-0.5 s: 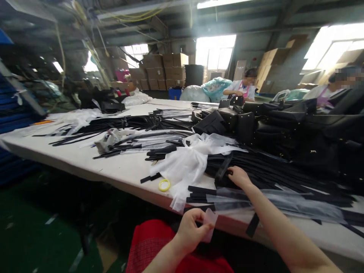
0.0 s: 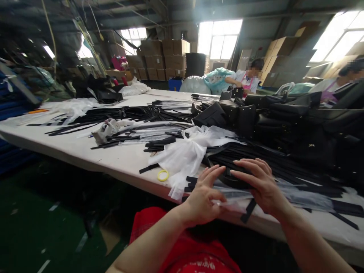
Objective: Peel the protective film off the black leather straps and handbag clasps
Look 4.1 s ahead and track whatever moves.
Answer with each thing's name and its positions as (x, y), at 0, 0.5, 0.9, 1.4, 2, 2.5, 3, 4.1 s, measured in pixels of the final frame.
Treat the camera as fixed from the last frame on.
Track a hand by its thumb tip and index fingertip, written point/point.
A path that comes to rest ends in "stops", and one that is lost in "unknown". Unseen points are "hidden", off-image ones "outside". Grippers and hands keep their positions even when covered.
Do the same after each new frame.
translucent plastic sleeve: (219, 203) (221, 227) (217, 229) (205, 223) (209, 219) (207, 225) (212, 215) (214, 214)
black leather strap: (234, 182) (262, 184) (253, 184) (259, 199) (254, 198) (236, 196) (236, 195) (232, 197)
left hand: (227, 211)/(226, 210) (224, 230)/(219, 231) (222, 230)/(217, 228) (206, 227)/(203, 226) (210, 223)/(209, 225) (217, 211)/(217, 221) (219, 208)/(219, 219) (221, 205)/(220, 214)
right hand: (250, 180)/(234, 171) (294, 158)/(295, 148) (220, 206)/(211, 207) (240, 199)/(231, 197) (229, 204)/(219, 206) (228, 199)/(219, 196) (233, 190)/(224, 185) (244, 182)/(231, 179)

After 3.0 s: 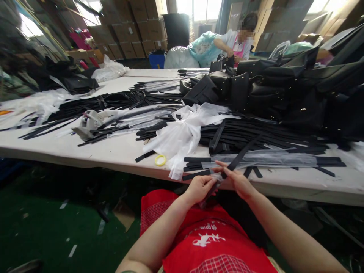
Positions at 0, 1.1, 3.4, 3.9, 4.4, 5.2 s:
translucent plastic sleeve: hidden hidden hidden (201, 112) (229, 128) (219, 182)
left hand: (217, 180)/(218, 189) (219, 177)/(219, 185) (196, 134)/(194, 129) (203, 118)/(199, 120) (217, 132)/(214, 136) (203, 195)/(202, 193)
right hand: (229, 162)/(220, 159) (239, 154)/(226, 153) unknown

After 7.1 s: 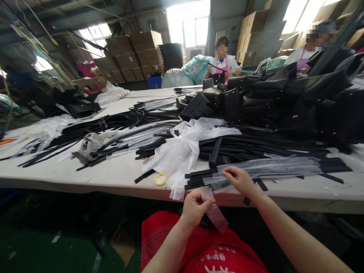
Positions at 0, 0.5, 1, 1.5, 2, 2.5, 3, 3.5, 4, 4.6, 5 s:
translucent plastic sleeve: (215, 213) (210, 211) (239, 224) (267, 246) (226, 229) (224, 225) (213, 224) (215, 210) (218, 215) (216, 203) (215, 206)
black leather strap: hidden (247, 143) (254, 180) (277, 201) (248, 169) (264, 180) (260, 177) (259, 179) (252, 180) (233, 179) (230, 174)
left hand: (215, 200)/(209, 205) (213, 206)/(209, 211) (241, 212)/(237, 206) (271, 260)/(258, 247) (231, 228)/(227, 227) (228, 223)/(225, 224) (209, 215)/(205, 216) (216, 208)/(213, 212) (218, 196)/(217, 209) (219, 189)/(220, 202) (218, 186)/(217, 198)
right hand: (223, 173)/(221, 175) (228, 145)/(223, 142) (256, 167)/(253, 172) (270, 200)/(270, 211) (263, 152)/(261, 147) (217, 199)/(210, 204) (240, 181)/(231, 184) (221, 194)/(212, 193) (225, 185)/(216, 183) (231, 173)/(221, 172) (233, 164)/(220, 163)

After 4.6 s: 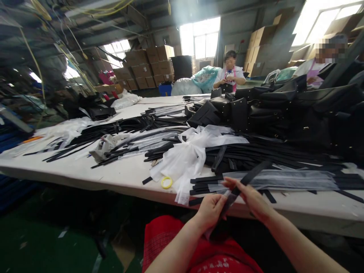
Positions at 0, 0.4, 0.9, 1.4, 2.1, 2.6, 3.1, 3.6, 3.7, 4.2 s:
translucent plastic sleeve: (221, 211) (218, 214) (219, 201) (241, 199) (269, 184) (266, 181) stops
black leather strap: (239, 188) (235, 182) (231, 185) (242, 198) (269, 185) (266, 181) stops
left hand: (225, 196)/(225, 210) (223, 193)/(222, 206) (225, 186)/(227, 199) (231, 225)/(227, 222) (216, 188)/(216, 177) (171, 191)/(166, 183) (184, 177)/(180, 167) (204, 153)/(204, 155) (203, 152)/(204, 153) (197, 150)/(197, 152)
right hand: (237, 181)/(227, 179) (239, 171)/(226, 170) (233, 176)/(222, 177) (281, 161)/(270, 164) (336, 181)/(340, 179) unknown

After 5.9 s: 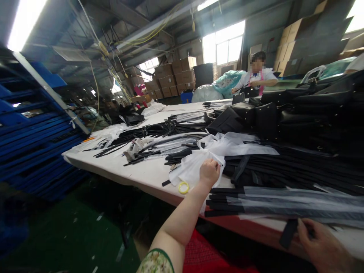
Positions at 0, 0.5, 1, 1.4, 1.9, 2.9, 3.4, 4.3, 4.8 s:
translucent plastic sleeve: hidden hidden (217, 160) (219, 157) (268, 222) (244, 241) (247, 241) (231, 228) (285, 255)
black leather strap: hidden hidden hidden hidden hidden hidden hidden (294, 167) (362, 254)
left hand: (219, 166)/(217, 167) (214, 163)/(215, 159) (213, 159)/(213, 161) (218, 151)/(219, 151) (271, 253)/(274, 255) (245, 220)/(241, 224) (248, 219)/(244, 217) (234, 220)/(226, 225) (279, 256)/(274, 253)

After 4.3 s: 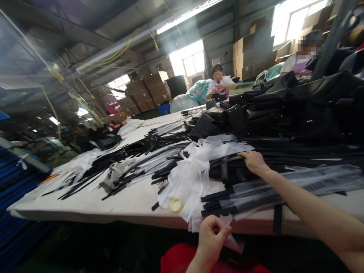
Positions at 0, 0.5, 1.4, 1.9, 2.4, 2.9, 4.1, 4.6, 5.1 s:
translucent plastic sleeve: (230, 235) (279, 247) (264, 262) (240, 243) (240, 242) (256, 251) (252, 241) (249, 236) (246, 240)
black leather strap: (267, 157) (328, 223) (288, 216) (299, 218) (289, 218) (278, 220) (265, 202) (259, 203) (253, 215)
left hand: (231, 226)/(225, 233) (275, 250)/(270, 249) (268, 267)/(257, 265) (241, 244)/(236, 245) (244, 245)/(241, 248) (261, 242)/(263, 252) (261, 229)/(262, 240) (256, 229)/(255, 236) (253, 229)/(253, 239)
right hand: (247, 158)/(239, 156) (347, 202)/(316, 192) (278, 218)/(268, 211) (299, 213)/(288, 212) (280, 218)/(269, 216) (272, 217)/(260, 210) (259, 207)/(248, 200) (266, 185)/(252, 183) (254, 213)/(243, 206)

